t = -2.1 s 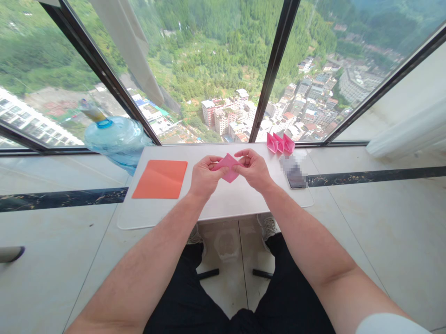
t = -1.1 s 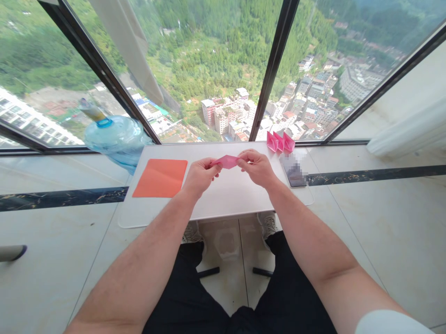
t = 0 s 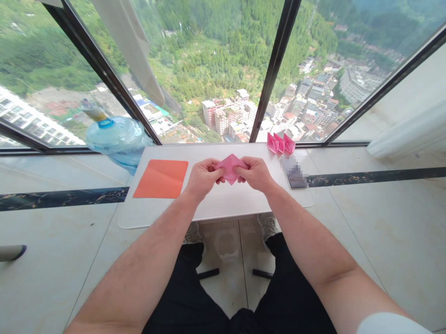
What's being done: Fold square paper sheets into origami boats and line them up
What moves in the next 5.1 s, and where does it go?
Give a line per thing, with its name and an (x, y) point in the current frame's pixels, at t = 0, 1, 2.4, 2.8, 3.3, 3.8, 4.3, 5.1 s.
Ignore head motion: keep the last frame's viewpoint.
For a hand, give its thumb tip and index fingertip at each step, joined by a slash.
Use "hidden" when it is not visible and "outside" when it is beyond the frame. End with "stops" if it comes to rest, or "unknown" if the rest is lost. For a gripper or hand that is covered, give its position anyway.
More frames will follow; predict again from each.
right hand: (236, 170)/(239, 173) (242, 170)/(234, 166) (230, 169)/(231, 172) (232, 167)/(233, 171) (231, 167)/(232, 170) (231, 167)/(232, 170) (229, 169)/(231, 172) (237, 165)/(233, 164)

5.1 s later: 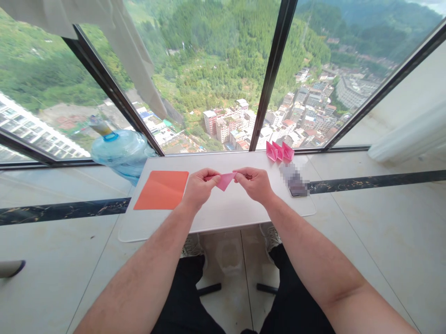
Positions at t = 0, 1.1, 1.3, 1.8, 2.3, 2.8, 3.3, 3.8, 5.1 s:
pink origami paper: (224, 181) (227, 184) (224, 175) (228, 171) (226, 173) (225, 179) (227, 180) (230, 180) (230, 175)
left hand: (222, 177)/(220, 178) (224, 181)/(222, 183) (222, 175)/(218, 177) (230, 179)/(232, 169) (222, 173)/(231, 174) (227, 179)/(222, 168) (230, 178)/(230, 168) (230, 186)/(234, 169) (226, 177)/(226, 181)
right hand: (236, 175)/(233, 173) (235, 176)/(236, 181) (233, 174)/(234, 172) (230, 178)/(235, 174) (231, 177)/(234, 176) (231, 171)/(229, 181) (226, 179)/(227, 182) (231, 183)/(231, 183) (235, 174)/(235, 177)

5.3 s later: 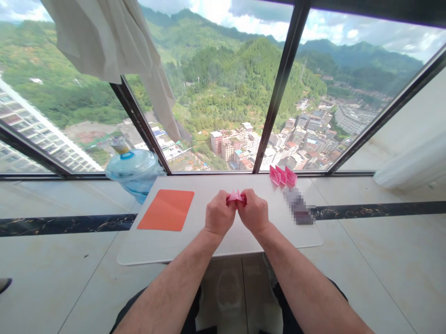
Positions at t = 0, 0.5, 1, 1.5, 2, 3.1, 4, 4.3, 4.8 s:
left hand: (232, 197)/(230, 201) (234, 196)/(234, 198) (237, 196)/(237, 188) (234, 199)/(225, 185) (238, 202)/(236, 199) (241, 207)/(237, 206) (243, 208)/(240, 207) (242, 207)/(237, 206) (241, 207)/(236, 206)

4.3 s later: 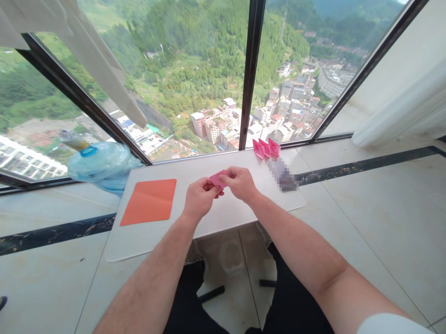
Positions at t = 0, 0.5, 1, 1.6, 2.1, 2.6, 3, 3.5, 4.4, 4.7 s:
pink origami paper: (219, 180) (218, 180) (217, 181) (237, 170) (261, 167) (245, 169) (223, 176) stops
left hand: (223, 186)/(220, 186) (223, 186)/(219, 186) (221, 188)/(220, 191) (241, 178)/(238, 180) (264, 175)/(263, 174) (246, 175)/(245, 164) (221, 177)/(221, 178) (223, 177)/(222, 177) (223, 175)/(218, 170) (222, 173)/(218, 169)
right hand: (219, 177)/(223, 181) (218, 180)/(226, 185) (220, 181)/(224, 187) (240, 174)/(242, 179) (264, 169)/(271, 175) (248, 171)/(254, 178) (224, 177)/(230, 182) (220, 183)/(227, 188) (220, 180)/(222, 172) (221, 176)/(226, 174)

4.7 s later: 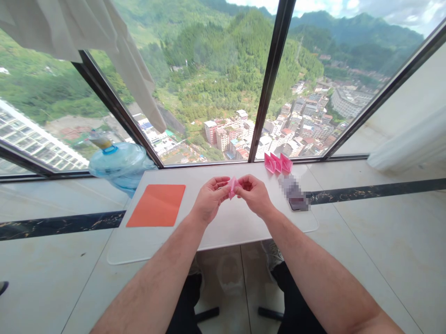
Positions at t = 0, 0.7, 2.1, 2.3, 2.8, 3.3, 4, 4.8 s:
pink origami paper: (233, 187) (230, 190) (235, 191) (234, 190) (233, 191) (231, 193) (231, 198) (232, 200)
left hand: (234, 185)/(230, 181) (231, 194)/(228, 180) (237, 195)/(234, 185) (233, 193)/(233, 187) (229, 191)/(234, 187) (231, 190)/(233, 190) (237, 205)/(233, 200) (235, 210)/(236, 202)
right hand: (232, 188)/(237, 186) (231, 190)/(237, 191) (238, 190)/(240, 191) (237, 190)/(238, 190) (237, 190)/(239, 191) (235, 192)/(235, 192) (235, 197)/(234, 197) (239, 198)/(235, 197)

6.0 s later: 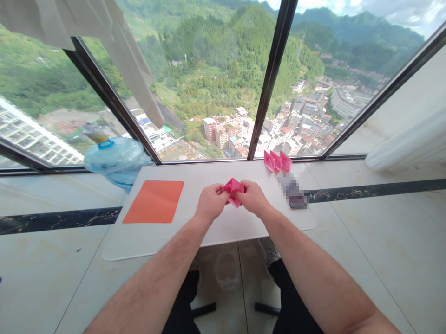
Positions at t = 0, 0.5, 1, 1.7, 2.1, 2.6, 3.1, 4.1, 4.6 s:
pink origami paper: (233, 191) (233, 187) (230, 183) (235, 189) (232, 190) (230, 184) (227, 184) (225, 191) (223, 184)
left hand: (234, 192)/(231, 194) (233, 188)/(233, 190) (231, 187)/(229, 183) (224, 177)/(236, 178) (228, 182)/(235, 184) (225, 182)/(230, 187) (222, 181)/(230, 184) (226, 185)/(223, 186) (210, 173)/(210, 180)
right hand: (235, 193)/(239, 194) (236, 188)/(235, 175) (233, 182)/(234, 188) (236, 185)/(234, 186) (230, 187)/(229, 190) (225, 191)/(228, 199) (223, 194)/(227, 202) (228, 194)/(230, 195) (233, 190)/(236, 191)

